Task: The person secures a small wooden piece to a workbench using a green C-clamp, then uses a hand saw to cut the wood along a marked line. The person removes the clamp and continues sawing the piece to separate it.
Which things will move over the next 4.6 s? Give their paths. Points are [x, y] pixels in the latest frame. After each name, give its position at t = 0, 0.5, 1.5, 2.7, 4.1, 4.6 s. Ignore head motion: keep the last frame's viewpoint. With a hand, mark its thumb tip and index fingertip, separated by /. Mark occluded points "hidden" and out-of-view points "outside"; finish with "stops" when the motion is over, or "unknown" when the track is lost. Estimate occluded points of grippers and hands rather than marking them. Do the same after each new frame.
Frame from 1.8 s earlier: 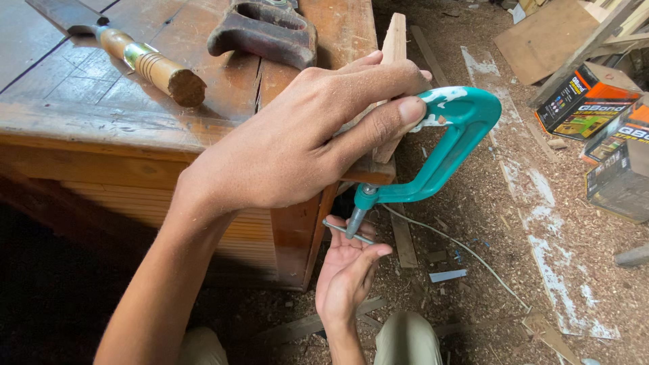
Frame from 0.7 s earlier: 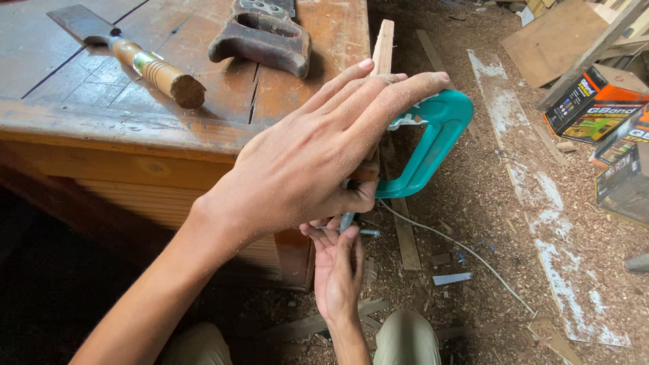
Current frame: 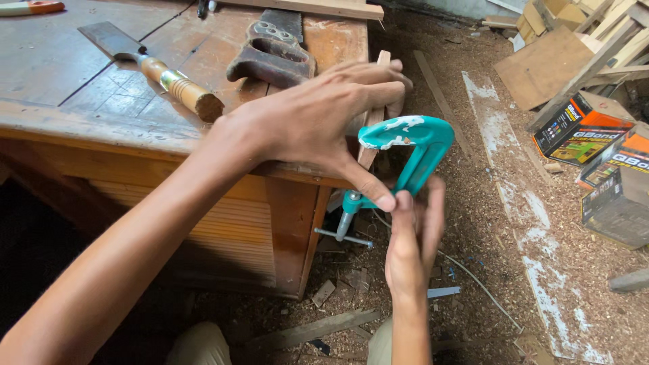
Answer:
green C-clamp: [416, 164] [416, 165] [420, 170] [434, 166] [433, 177] [432, 168]
small wooden piece: [374, 117] [371, 120] [368, 69] [373, 125] [368, 147] [368, 167]
left hand: [382, 215]/[403, 92] [383, 177]/[366, 117] [407, 166]/[377, 125] [412, 161]/[404, 135] [414, 168]/[424, 129] [410, 156]/[404, 144]
right hand: [404, 194]/[415, 167] [394, 167]/[392, 146] [440, 178]/[409, 151] [343, 239]/[341, 219] [357, 227]/[357, 257] [355, 242]/[353, 214]

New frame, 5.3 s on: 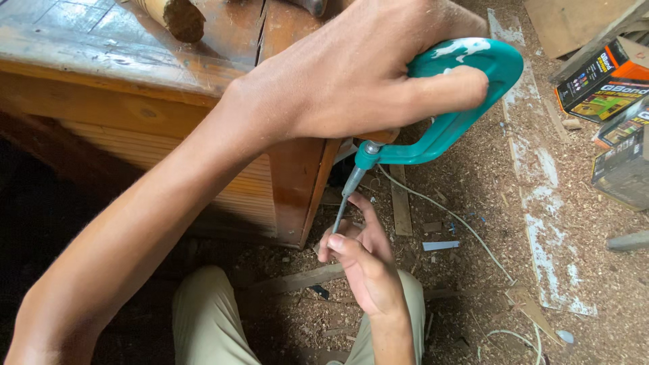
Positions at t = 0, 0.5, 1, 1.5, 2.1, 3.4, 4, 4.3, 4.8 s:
green C-clamp: [456, 117] [449, 115] [439, 128] [438, 140] [433, 139] [436, 132] [435, 142] [437, 134] [444, 134]
small wooden piece: hidden hidden outside [413, 1] outside outside outside outside outside
left hand: [467, 87]/[448, 71] [518, 63]/[497, 41] [510, 89]/[477, 85] [489, 95]/[487, 83] [499, 93]/[463, 96] [507, 76]/[428, 101] [511, 112]/[442, 108] [484, 93]/[441, 103] [528, 84]/[490, 85]
right hand: [334, 235]/[340, 187] [348, 169]/[346, 195] [334, 170]/[340, 197] [371, 221]/[347, 189] [351, 177]/[346, 206] [353, 195]/[336, 184] [408, 203]/[351, 183] [398, 190]/[356, 176] [381, 195]/[338, 214]

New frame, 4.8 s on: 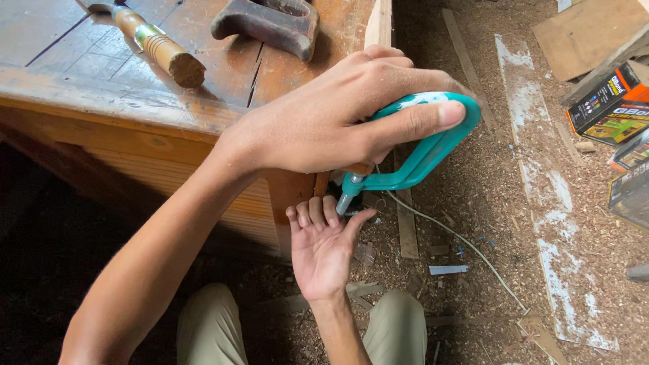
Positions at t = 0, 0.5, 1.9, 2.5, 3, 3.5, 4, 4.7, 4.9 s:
green C-clamp: [426, 154] [421, 168] [445, 136] [404, 151] [196, 217] outside outside outside outside
small wooden piece: [378, 35] [368, 46] [343, 32] hidden hidden hidden hidden hidden outside
wooden-handled chisel: [132, 25] [132, 25] [132, 25] [132, 25] [132, 25] [132, 25] outside outside [18, 79]
left hand: [474, 115]/[459, 110] [475, 125]/[413, 138] [443, 62]/[409, 121] [356, 62]/outside outside/[128, 63] unknown
right hand: [376, 210]/[333, 230] [371, 213]/[335, 242] [431, 222]/[389, 233] [471, 171]/[451, 204] [380, 74]/[289, 155] [119, 39]/[168, 80] outside outside [323, 129]/[383, 115]

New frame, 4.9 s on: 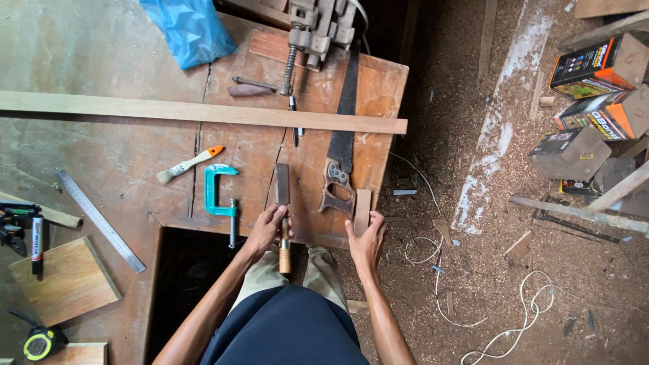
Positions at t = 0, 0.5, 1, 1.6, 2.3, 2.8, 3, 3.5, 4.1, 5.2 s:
small wooden piece: [362, 213] [349, 203] [300, 182] [292, 181] [205, 238] stops
wooden-handled chisel: [284, 217] [280, 214] [273, 211] [284, 207] [262, 258] outside outside outside outside [206, 306]
claw hammer: outside outside outside outside outside outside outside outside [179, 263] [284, 269]
left hand: [283, 208]/[288, 217] [294, 208]/[287, 220] [291, 209]/[279, 205] [299, 212]/[282, 204] [257, 267]/[265, 266] outside outside outside outside [208, 323]/[200, 302]
right hand: [348, 221]/[367, 213] [342, 211]/[343, 210] [298, 188]/[305, 191] [291, 192]/[301, 191] [262, 322]/[255, 308] outside outside outside [165, 310]/[147, 306] [272, 272]/[277, 269]

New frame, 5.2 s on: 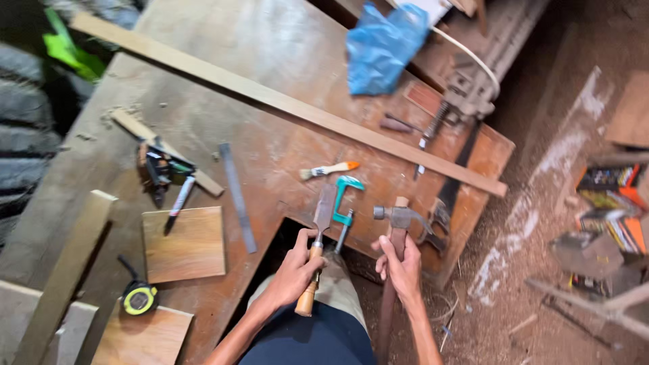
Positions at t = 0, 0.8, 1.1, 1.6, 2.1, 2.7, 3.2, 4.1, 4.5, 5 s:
wooden-handled chisel: [318, 243] [361, 224] [361, 217] [363, 214] [363, 214] [359, 214] [364, 210] stops
claw hammer: [396, 243] [392, 207] [391, 202] [396, 200] [401, 210] [433, 313] [377, 311] [368, 308] [365, 311] [380, 329]
left hand: [324, 259]/[317, 238] [350, 246]/[356, 232] [373, 270]/[384, 251] [365, 276]/[371, 261] [361, 274]/[372, 254] [374, 255]/[367, 244] [379, 257]/[371, 246] [381, 247]/[367, 245] stops
right hand: [385, 241]/[385, 241] [357, 212]/[370, 210] [358, 205]/[370, 205] [363, 200]/[376, 203] [374, 208]/[380, 210] [384, 318]/[383, 332] [350, 324]/[354, 320] [347, 327]/[356, 321] [351, 326]/[352, 322] [358, 332]/[360, 327]

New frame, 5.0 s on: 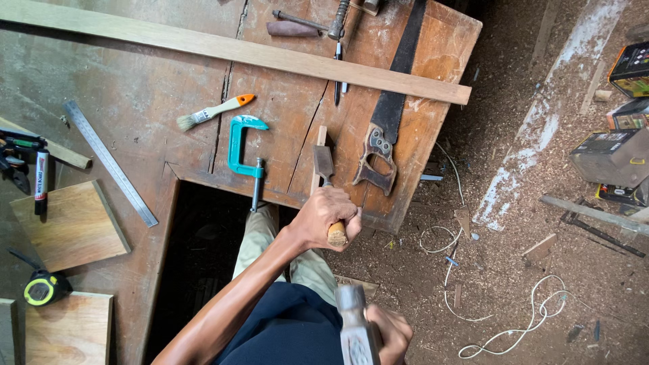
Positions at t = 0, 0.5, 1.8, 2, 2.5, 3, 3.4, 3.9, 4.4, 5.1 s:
small wooden piece: [318, 161] [318, 161] [318, 161] [318, 161] [318, 161] [318, 161] [318, 161] [312, 183] [315, 183] [328, 173]
wooden-handled chisel: [328, 188] [327, 185] [327, 185] [326, 184] [326, 184] [317, 190] [285, 183] [265, 186] [298, 208] [276, 183]
claw hammer: [360, 335] [359, 338] [349, 292] [359, 337] [348, 335] [395, 291] [360, 195] [345, 192] [348, 188] [354, 185]
left hand: [357, 220]/[342, 223] [356, 213]/[338, 219] [355, 215]/[338, 222] [354, 216]/[337, 221] [352, 217]/[338, 220] [337, 205]/[317, 219] [292, 194]/[278, 216] [265, 177]/[259, 206] [309, 230]/[293, 248] [284, 172]/[270, 198]
right hand: [360, 316]/[363, 307] [356, 312]/[361, 320] [344, 302]/[357, 309] [358, 322]/[366, 325] [351, 293]/[364, 320] [374, 281]/[375, 284] [322, 202]/[336, 192] [313, 207]/[322, 195] [319, 205]/[325, 199] [323, 200]/[333, 189]

